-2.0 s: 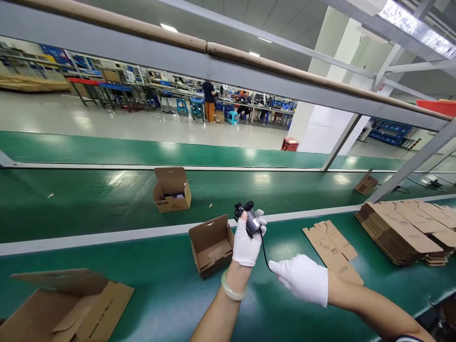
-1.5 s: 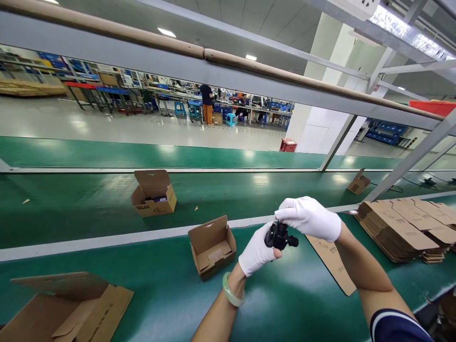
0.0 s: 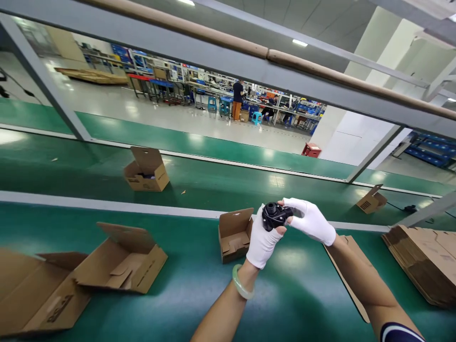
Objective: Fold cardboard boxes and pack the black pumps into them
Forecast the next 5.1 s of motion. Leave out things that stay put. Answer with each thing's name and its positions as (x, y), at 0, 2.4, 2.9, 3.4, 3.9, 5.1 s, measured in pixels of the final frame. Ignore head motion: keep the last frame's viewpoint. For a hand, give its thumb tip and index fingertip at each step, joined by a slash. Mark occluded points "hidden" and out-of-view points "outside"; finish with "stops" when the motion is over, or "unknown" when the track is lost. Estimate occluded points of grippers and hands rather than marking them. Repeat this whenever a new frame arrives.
black pump with cable: (275, 216) hidden hidden hidden (194, 176) (194, 176)
small cardboard box: (352, 266) hidden (302, 245) (309, 254) (299, 261) (308, 269)
left hand: (286, 224)/(277, 207) (320, 232)/(308, 211) unknown

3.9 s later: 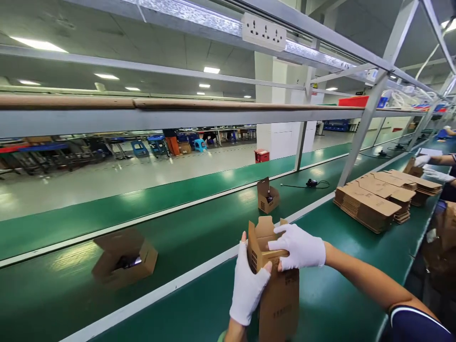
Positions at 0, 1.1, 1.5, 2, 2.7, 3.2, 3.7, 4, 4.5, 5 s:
small cardboard box: (274, 276) (274, 286) (281, 295) (279, 291) (228, 262) (218, 282) (197, 298) stops
black pump with cable: (311, 183) (311, 183) (311, 183) (311, 183) (311, 183) (311, 183) (263, 202) (255, 203) (232, 247) (244, 255)
left hand: (268, 259)/(245, 234) (272, 286)/(260, 261) (276, 299)/(267, 265) (271, 286)/(256, 247) (233, 265)/(226, 245) (210, 261)/(211, 257) (212, 269)/(208, 253) (256, 254)/(253, 241) (241, 247)/(233, 239) (249, 275)/(248, 250)
right hand: (272, 269)/(274, 254) (283, 241)/(260, 235) (279, 271)/(261, 259) (275, 258)/(260, 237) (248, 248)/(240, 250) (243, 212)/(238, 212) (264, 204)/(268, 201) (257, 210)/(260, 206) (250, 269)/(232, 246) (274, 236)/(266, 238)

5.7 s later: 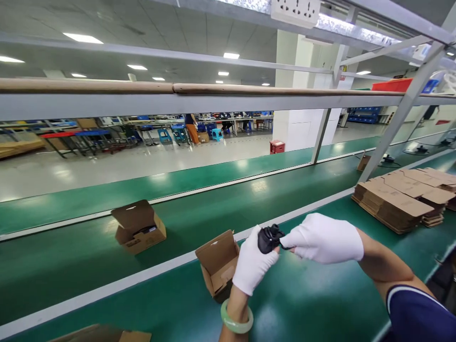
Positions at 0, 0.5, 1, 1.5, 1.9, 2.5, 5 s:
black pump with cable: (269, 238) (267, 246) (216, 234) (269, 251) (244, 236) (213, 271) hidden
stack of flat cardboard boxes: (390, 204) (390, 204) (390, 204) (390, 204) (390, 204) (390, 204) (360, 219)
right hand: (294, 245)/(290, 252) (269, 222)/(264, 224) (290, 272)/(273, 267) (260, 220)/(257, 220) (261, 231)/(254, 224) (222, 265)/(221, 262) (368, 257)/(373, 238)

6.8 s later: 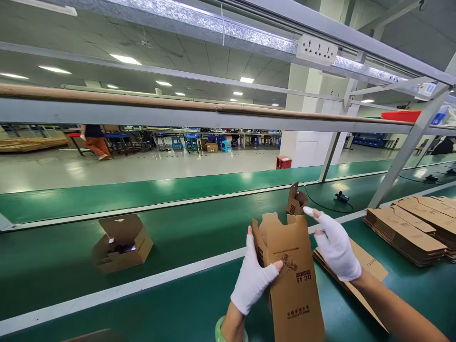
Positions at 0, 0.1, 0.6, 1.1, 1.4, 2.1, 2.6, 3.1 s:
small cardboard box: (291, 276) (291, 277) (290, 274) (294, 281) (301, 285) (301, 307) (287, 296) (263, 254)
left hand: (279, 260)/(251, 229) (280, 260)/(253, 228) (290, 267)/(265, 232) (293, 287)/(287, 255) (292, 298)/(287, 266) (298, 312)/(291, 273) (281, 277)/(272, 244) (250, 243)/(235, 225)
right hand: (312, 229)/(307, 211) (301, 240)/(296, 222) (292, 273)/(288, 244) (298, 281)/(298, 267) (307, 234)/(292, 235) (302, 287)/(287, 270) (294, 254)/(288, 238) (282, 265)/(276, 265)

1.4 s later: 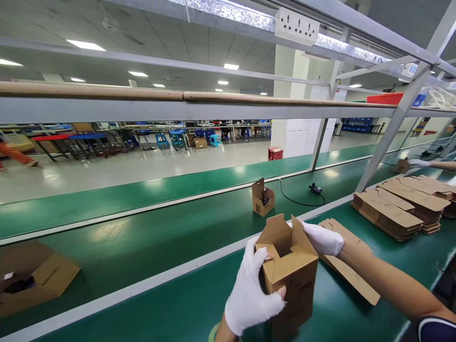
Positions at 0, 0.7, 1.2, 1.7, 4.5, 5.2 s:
small cardboard box: (289, 276) (289, 297) (275, 288) (252, 248) (212, 270) (212, 270)
black pump with cable: (315, 189) (315, 189) (315, 189) (315, 189) (238, 246) (247, 243)
left hand: (279, 290)/(273, 259) (282, 304)/(276, 267) (266, 272)/(257, 239) (236, 240)/(222, 223) (244, 247)/(255, 243) (248, 240)/(252, 231)
right hand: (293, 225)/(280, 228) (288, 279)/(274, 262) (280, 247)/(275, 231) (268, 259)/(263, 260) unknown

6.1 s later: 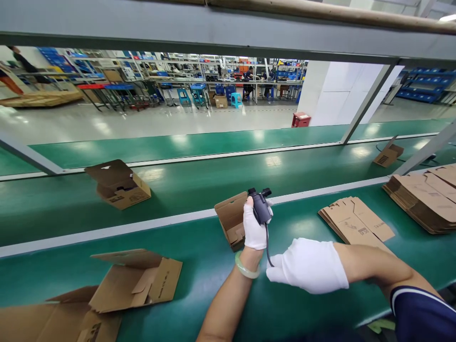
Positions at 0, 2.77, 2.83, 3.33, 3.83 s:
small cardboard box: (233, 221) (218, 216) (220, 208) (233, 177) (233, 177)
black pump with cable: (261, 206) (207, 227) (212, 218) (234, 181) (234, 181)
left hand: (251, 197)/(262, 200) (303, 286)/(289, 242) (301, 281)/(290, 239) (273, 242)/(271, 223) (289, 230)/(291, 218)
right hand: (301, 271)/(286, 274) (250, 218)/(248, 222) (248, 210)/(247, 213) (274, 181)/(277, 180) (358, 204)/(365, 206)

